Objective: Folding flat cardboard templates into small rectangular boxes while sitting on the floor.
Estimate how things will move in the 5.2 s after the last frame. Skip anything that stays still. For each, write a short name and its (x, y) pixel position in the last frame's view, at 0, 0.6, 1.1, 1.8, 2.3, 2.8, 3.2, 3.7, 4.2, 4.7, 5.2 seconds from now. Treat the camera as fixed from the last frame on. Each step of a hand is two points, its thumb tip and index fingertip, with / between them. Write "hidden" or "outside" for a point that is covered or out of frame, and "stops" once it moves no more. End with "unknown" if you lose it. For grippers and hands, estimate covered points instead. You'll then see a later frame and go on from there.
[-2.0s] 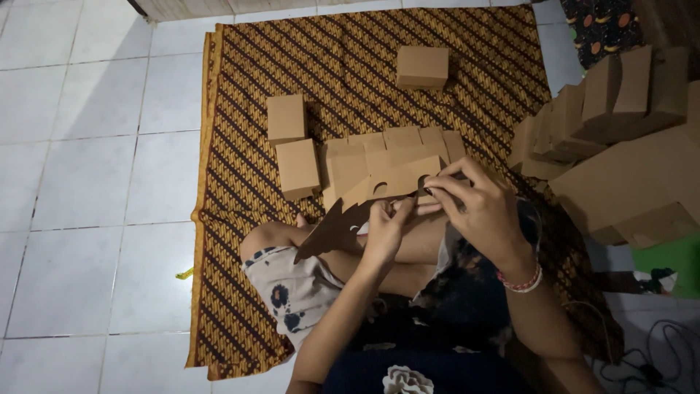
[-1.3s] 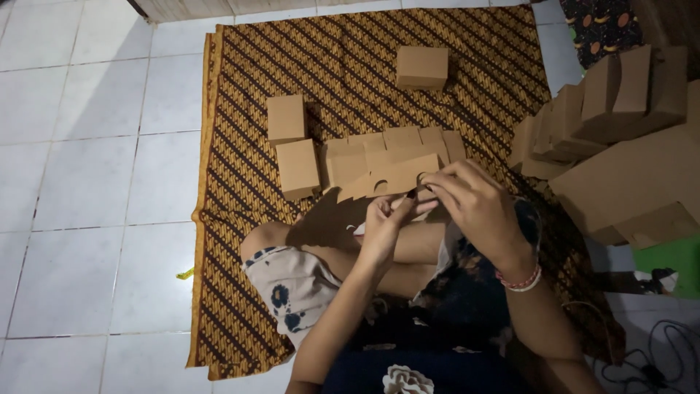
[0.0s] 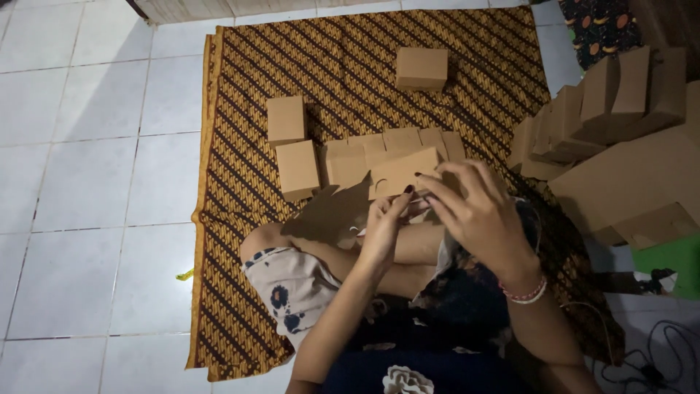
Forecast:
brown cardboard box template: (370, 195) (384, 202) (390, 212) (402, 222) (392, 192) (383, 201) stops
left hand: (409, 193)/(418, 196) (421, 215)/(425, 211) (429, 223)/(424, 222) (367, 197)/(377, 199) (379, 197)/(375, 185) (372, 233)/(388, 211) (372, 222)/(376, 209) (372, 217)/(378, 204) (372, 219)/(381, 205) (372, 221)/(381, 204) (367, 210)/(379, 199)
right hand: (433, 192)/(426, 182) (409, 206)/(408, 198) (425, 210)/(420, 207) (427, 198)/(424, 199) (428, 178)/(431, 176) (419, 183)/(422, 184) stops

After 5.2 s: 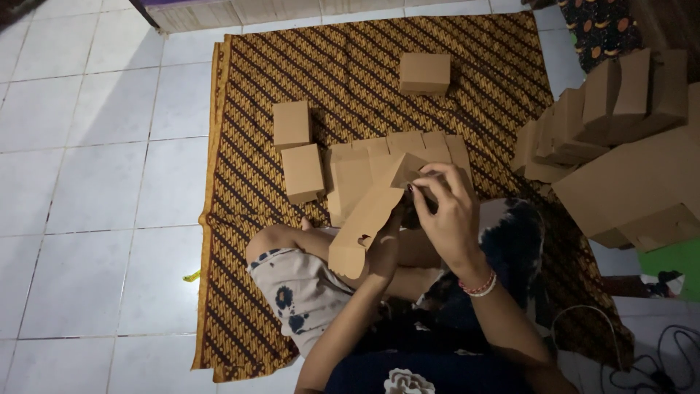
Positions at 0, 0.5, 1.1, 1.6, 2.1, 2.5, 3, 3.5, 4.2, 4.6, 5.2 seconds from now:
brown cardboard box template: (382, 204) (382, 203) (380, 203) (381, 203) (377, 200) (376, 209) (409, 221) (401, 216) (400, 209) (400, 200) (394, 191)
left hand: (368, 213)/(380, 202) (385, 217)/(397, 207) (376, 224)/(390, 209) (391, 215)/(398, 203) (377, 220)/(386, 202) (393, 228)/(387, 215) (407, 212)/(400, 206) (386, 197)/(387, 211) (382, 200)/(380, 198) (389, 202)/(386, 186) (402, 204)/(402, 186)
right hand: (413, 185)/(417, 187) (415, 189)/(415, 186) (416, 190)/(415, 189) (411, 205)/(407, 198) (410, 212)/(398, 196) (390, 213)/(391, 212) (429, 190)/(428, 189) (416, 195)/(418, 200) (426, 189)/(429, 191) (430, 186)/(434, 187) (424, 188)/(430, 192)

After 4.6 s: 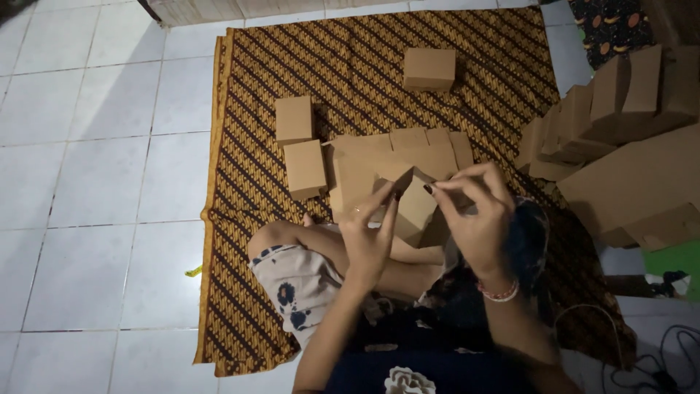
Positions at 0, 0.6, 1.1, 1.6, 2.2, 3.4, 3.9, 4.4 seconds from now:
brown cardboard box template: (405, 197) (398, 188) (397, 188) (392, 188) (393, 190) (423, 194) (427, 177) (418, 173)
left hand: (394, 199)/(391, 183) (407, 201)/(407, 183) (408, 204)/(410, 184) (405, 199)/(403, 181) (407, 201)/(403, 179) (372, 205)/(359, 186) (382, 199)/(361, 174) (355, 202)/(360, 174)
right hand: (436, 183)/(440, 184) (429, 185)/(435, 189) (428, 183)/(434, 188) (419, 185)/(424, 187) (419, 186)/(420, 185) (483, 166)/(486, 168) (504, 173)/(509, 173) (494, 187)/(522, 157)

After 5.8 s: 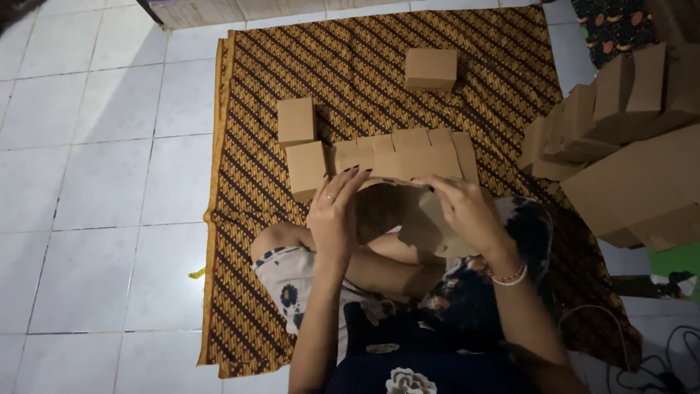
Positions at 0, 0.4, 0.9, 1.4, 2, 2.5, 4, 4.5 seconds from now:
left hand: (358, 184)/(369, 172) (374, 185)/(386, 172) (395, 199)/(396, 181) (391, 199)/(390, 184) (428, 217)/(417, 217) (412, 209)/(412, 203) (408, 203)/(413, 197) (407, 199)/(412, 195)
right hand: (439, 189)/(417, 181) (426, 198)/(414, 187) (421, 198)/(419, 181) (425, 192)/(428, 188) (424, 187)/(432, 188) (425, 187)/(431, 187) (425, 193)/(434, 193) (421, 192)/(430, 193)

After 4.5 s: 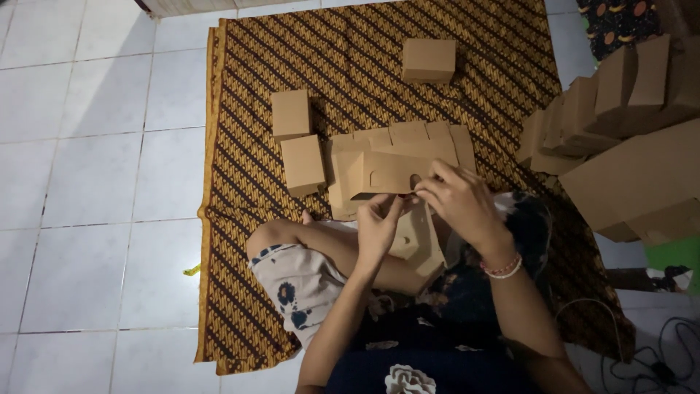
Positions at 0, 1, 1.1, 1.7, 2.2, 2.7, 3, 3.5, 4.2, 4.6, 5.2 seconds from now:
brown cardboard box template: (400, 195) (400, 192) (400, 192) (400, 194) (400, 189) (402, 189) (401, 190) (405, 187) (404, 187) (383, 181) (374, 186)
left hand: (405, 195)/(410, 191) (407, 197)/(408, 189) (409, 197)/(407, 188) (408, 199)/(404, 191) (410, 203)/(402, 188) (414, 207)/(412, 195) (416, 210)/(420, 197) (415, 201)/(410, 191) (417, 197)/(418, 200) (390, 188)/(396, 187) (372, 182)/(380, 178)
right hand: (420, 188)/(429, 189) (420, 197)/(425, 189) (420, 193)/(426, 187) (421, 191)/(426, 186) (423, 193)/(424, 185) (425, 205)/(423, 181) (432, 209)/(423, 175) (430, 204)/(425, 173) (424, 204)/(410, 180) (417, 210)/(425, 202) (413, 215)/(424, 213)

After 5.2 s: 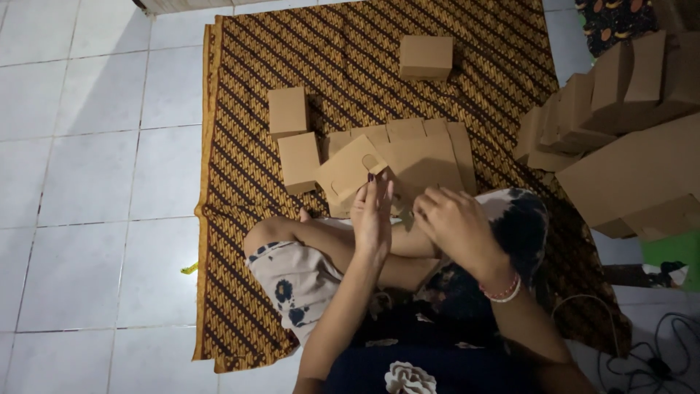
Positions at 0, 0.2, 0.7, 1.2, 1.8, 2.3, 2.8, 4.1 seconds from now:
brown cardboard box template: (374, 184) (374, 186) (381, 191) (399, 196) (400, 197) (387, 205) (380, 200) (374, 200)
left hand: (373, 179)/(381, 176) (370, 176)/(379, 172) (377, 184)/(374, 179) (414, 206)/(407, 197) (430, 212)/(433, 212) (425, 207)/(435, 207) (425, 200)/(433, 197) (414, 201)/(421, 196)
right hand: (413, 213)/(425, 211) (423, 198)/(431, 196) (425, 186)/(428, 186) (431, 189)/(435, 194) (436, 179)/(440, 185) (437, 180)/(448, 185) (436, 182)/(447, 186) (430, 190)/(442, 186)

